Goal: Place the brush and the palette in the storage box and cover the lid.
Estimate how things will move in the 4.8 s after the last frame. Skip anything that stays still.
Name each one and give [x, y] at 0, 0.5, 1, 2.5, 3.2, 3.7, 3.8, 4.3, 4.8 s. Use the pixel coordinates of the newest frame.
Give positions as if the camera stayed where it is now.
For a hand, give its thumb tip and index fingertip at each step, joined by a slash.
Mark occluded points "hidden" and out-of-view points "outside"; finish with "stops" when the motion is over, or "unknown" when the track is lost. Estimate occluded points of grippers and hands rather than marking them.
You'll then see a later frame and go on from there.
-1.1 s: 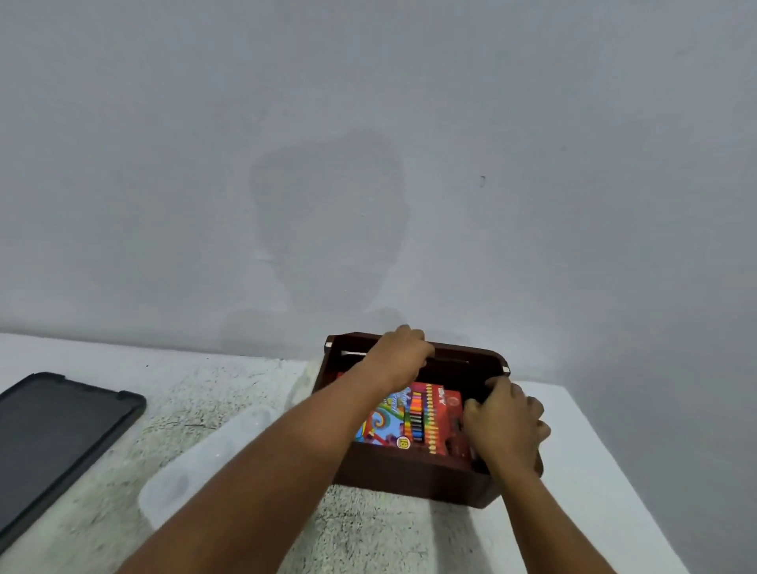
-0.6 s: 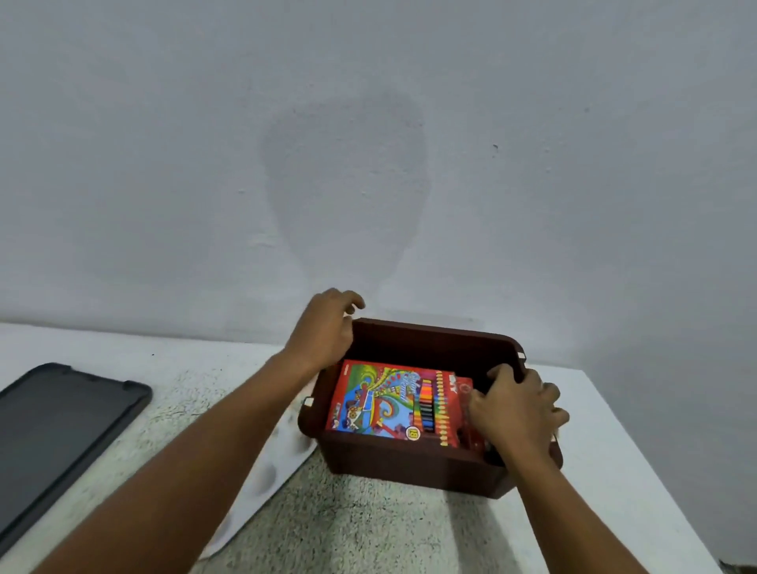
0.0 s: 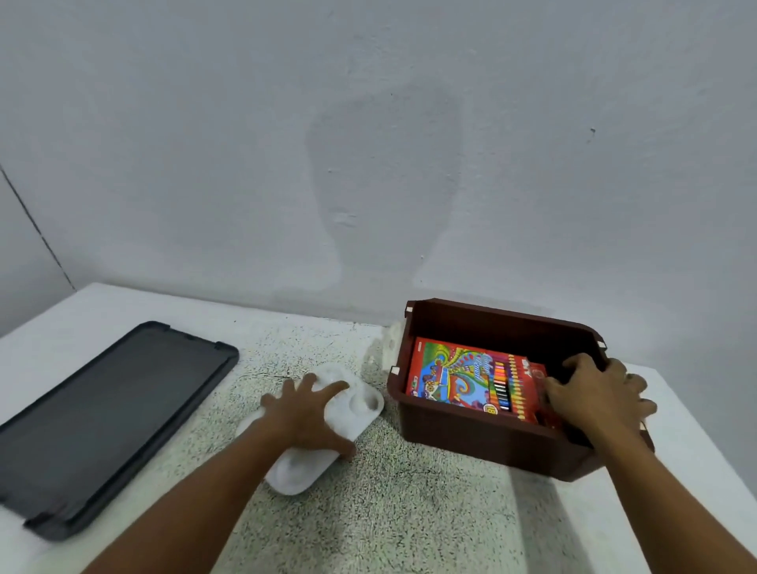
white paint palette: [311, 428] [410, 303] [498, 371] [426, 381] [426, 381] hidden hidden hidden hidden
dark gray plastic lid: [109, 420] [109, 420] [109, 420] [67, 385] [460, 219] [471, 332] [462, 349] stops
left hand: [357, 454]/[344, 381] [436, 344]/[436, 261] [496, 416]/[540, 369] [202, 338]/[216, 312] [445, 195]/[463, 181] [355, 286]/[349, 301] [351, 305]/[342, 326] [360, 323]/[351, 321] [359, 325]/[346, 356]
right hand: [545, 375]/[571, 369] [597, 377]/[607, 356] [605, 381]/[605, 390] [533, 375]/[546, 359] [518, 227]/[523, 215] [549, 324]/[555, 310] [541, 343]/[541, 328] [537, 355]/[541, 343] [538, 360]/[559, 359]

